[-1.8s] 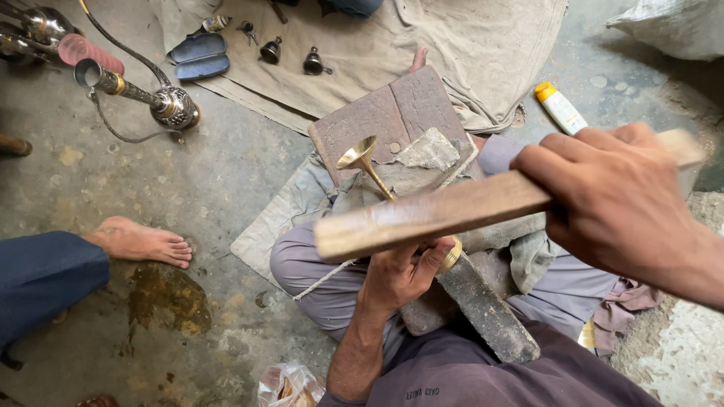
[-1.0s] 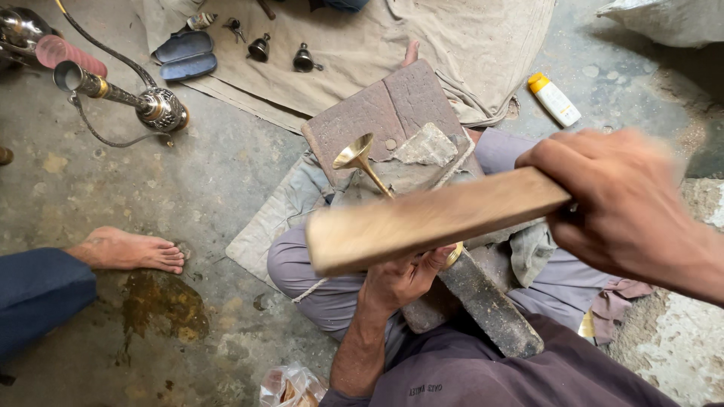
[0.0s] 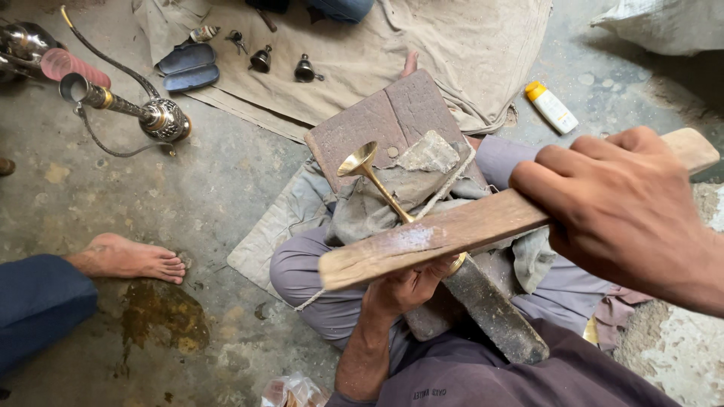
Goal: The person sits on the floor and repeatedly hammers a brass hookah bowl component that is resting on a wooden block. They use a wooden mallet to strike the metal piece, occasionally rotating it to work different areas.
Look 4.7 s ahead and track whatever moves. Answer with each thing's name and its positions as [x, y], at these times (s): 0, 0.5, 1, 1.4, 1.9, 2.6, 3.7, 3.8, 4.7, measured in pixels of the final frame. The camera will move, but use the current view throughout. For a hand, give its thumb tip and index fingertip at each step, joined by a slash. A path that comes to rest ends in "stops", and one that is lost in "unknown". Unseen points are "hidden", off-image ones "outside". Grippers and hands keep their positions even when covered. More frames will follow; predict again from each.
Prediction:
wooden mallet stick: [515, 211] [480, 215] [521, 200] [501, 189] [506, 208] [543, 204] [527, 197] [563, 205] [602, 174]
small metal chisel: hidden hidden hidden [431, 250] [424, 249] [412, 247] hidden hidden [440, 222]
left hand: [450, 263]/[438, 243] [454, 260]/[452, 237] [457, 266]/[452, 240] [454, 259]/[446, 239] [452, 268]/[450, 248] [426, 248]/[425, 240] [462, 238]/[442, 213] [467, 236]/[456, 218] [460, 221]/[444, 205]
right hand: [559, 197]/[537, 180] [533, 225]/[519, 187] [554, 178]/[544, 174] [539, 211]/[523, 186] [534, 182]/[529, 182] [583, 219]/[577, 189] [569, 218]/[569, 176] [590, 201]/[573, 183] [578, 210]/[602, 204]

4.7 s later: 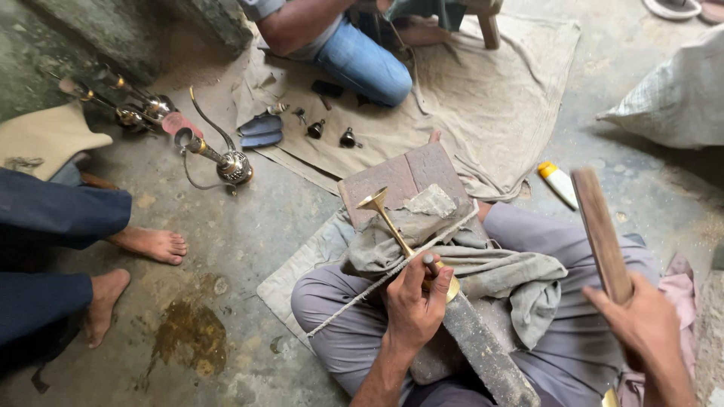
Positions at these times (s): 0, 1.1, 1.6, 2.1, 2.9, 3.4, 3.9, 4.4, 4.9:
wooden mallet stick: [609, 260] [597, 259] [593, 255] [600, 252] [591, 240] [593, 238] [588, 237] [593, 247] [597, 268]
small metal chisel: [432, 268] [450, 107] [451, 51] [445, 145] [302, 268] [315, 265] [316, 272] [322, 269] [366, 270]
left hand: [448, 269]/[437, 254] [458, 113]/[447, 111] [451, 62]/[436, 59] [444, 154]/[443, 151] [317, 268]/[308, 268] [327, 253]/[322, 253] [330, 252]/[322, 242] [336, 267]/[327, 263] [386, 272]/[371, 259]
right hand: [587, 293]/[613, 292] [564, 283]/[583, 268] [563, 282]/[585, 269] [562, 279]/[587, 262] [557, 261]/[583, 243] [555, 268]/[580, 249] [552, 265]/[577, 249] [566, 272]/[592, 263] [573, 291]/[591, 289]

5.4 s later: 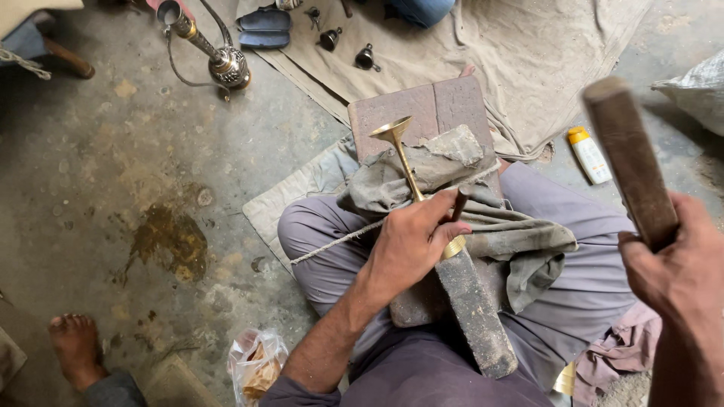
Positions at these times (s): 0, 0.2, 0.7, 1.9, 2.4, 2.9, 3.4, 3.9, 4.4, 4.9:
wooden mallet stick: [643, 187] [661, 159] [586, 202] [624, 199] [624, 218] [604, 238] [609, 235] [580, 267] [595, 265] [603, 263]
small metal chisel: [457, 210] [469, 205] [473, 204] [488, 192] [499, 198] [508, 210] [504, 207] [501, 223] stops
left hand: [472, 230]/[461, 196] [476, 226]/[468, 195] [477, 221]/[473, 194] [493, 214]/[483, 185] [498, 219]/[503, 187] [500, 228]/[511, 202] [502, 228]/[507, 197] [493, 223]/[509, 211] [489, 240]/[506, 211] [483, 232]/[521, 206]
right hand: [618, 234]/[651, 211] [616, 222]/[636, 182] [632, 230]/[636, 195] [602, 245]/[626, 236] [590, 253]/[604, 235] [576, 278]/[591, 255] [590, 272]/[605, 249] [571, 295]/[582, 272] [577, 293]/[590, 268] [612, 289]/[620, 265]

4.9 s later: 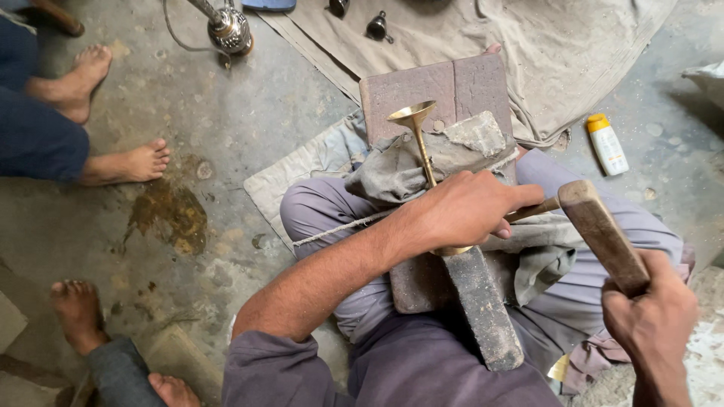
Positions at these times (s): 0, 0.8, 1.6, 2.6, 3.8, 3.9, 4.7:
wooden mallet stick: [614, 254] [653, 265] [597, 304] [656, 325] [608, 343] [592, 318] [586, 330]
small metal chisel: [523, 214] [521, 234] [523, 259] [523, 260] [513, 269] [514, 270] [505, 274]
left hand: [497, 221]/[542, 195] [502, 245]/[541, 221] [502, 257]/[523, 250] [501, 258]/[523, 255] [482, 253]/[521, 267] [482, 253]/[520, 268] [477, 256]/[513, 268]
right hand: [621, 281]/[632, 258] [598, 279]/[622, 267] [568, 290]/[597, 290] [598, 301]/[629, 297] [628, 308]/[676, 305] [629, 306]/[646, 293] [640, 310]/[652, 304]

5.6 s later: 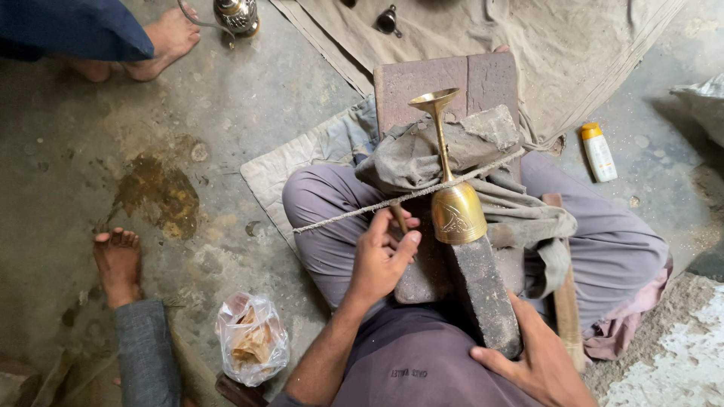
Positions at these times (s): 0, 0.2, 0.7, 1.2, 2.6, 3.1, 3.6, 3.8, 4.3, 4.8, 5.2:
wooden mallet stick: [563, 283] [563, 283] [563, 283] [563, 283] [671, 220] [723, 221] [666, 275] [712, 258] [602, 237] [594, 237] [595, 237]
small metal chisel: [402, 224] [420, 223] [414, 222] [403, 221] [419, 175] [430, 183] [521, 216] [438, 192] [407, 195] stops
dark metal anvil bar: [485, 296] [477, 300] [458, 299] stops
grey-green rag: [529, 223] [529, 223] [529, 223] [529, 223] [575, 140] [497, 179] [539, 250] [522, 238] stops
left hand: [414, 234]/[407, 221] [434, 230]/[427, 213] [430, 232]/[419, 212] [417, 225]/[407, 208] [441, 179]/[424, 170] [457, 191]/[444, 164] [533, 245]/[537, 210] [462, 204]/[453, 172] [424, 200]/[410, 177] stops
right hand: [476, 350]/[506, 286] [464, 346]/[495, 286] [464, 270]/[490, 235] [460, 227]/[468, 194] [658, 268]/[692, 216] [701, 290]/[721, 252] [642, 296]/[663, 283] [647, 293]/[667, 284] [570, 249]/[587, 243] [566, 251]/[577, 235] [565, 250]/[578, 236]

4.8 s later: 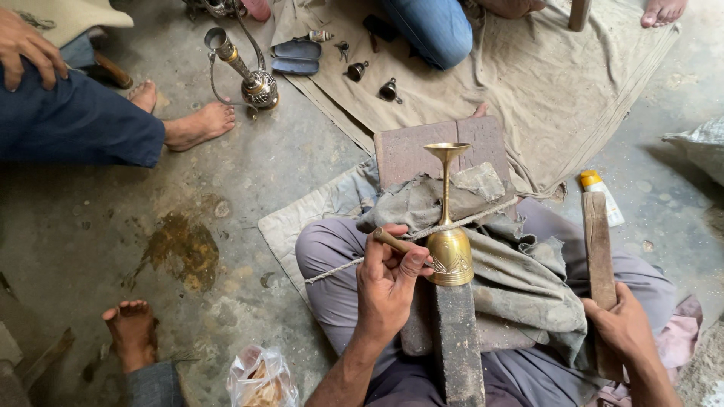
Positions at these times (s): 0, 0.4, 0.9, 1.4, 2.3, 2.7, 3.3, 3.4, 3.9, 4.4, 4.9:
wooden mallet stick: [601, 285] [601, 284] [600, 284] [601, 284] [603, 282] [604, 282] [665, 219] [629, 203] [485, 186] [475, 180] [513, 191]
small metal chisel: [405, 249] [406, 248] [408, 248] [408, 250] [410, 249] [410, 250] [410, 225] [410, 225] [415, 230] [414, 224] [420, 225]
left hand: [420, 251]/[408, 231] [421, 251]/[410, 230] [423, 251]/[411, 231] [423, 252]/[412, 231] [425, 253]/[415, 232] [421, 252]/[412, 231] [421, 223]/[405, 213] [422, 223]/[408, 213] [422, 227]/[415, 219] [427, 224]/[415, 214] [435, 223]/[423, 221]
right hand: [581, 300]/[592, 284] [580, 299]/[593, 285] [580, 298]/[592, 283] [579, 299]/[593, 285] [580, 298]/[593, 283] [580, 297]/[593, 285] [638, 273]/[648, 254] [650, 245]/[667, 215] [514, 173]/[510, 150] [525, 175]/[521, 153] [562, 183]/[551, 161]

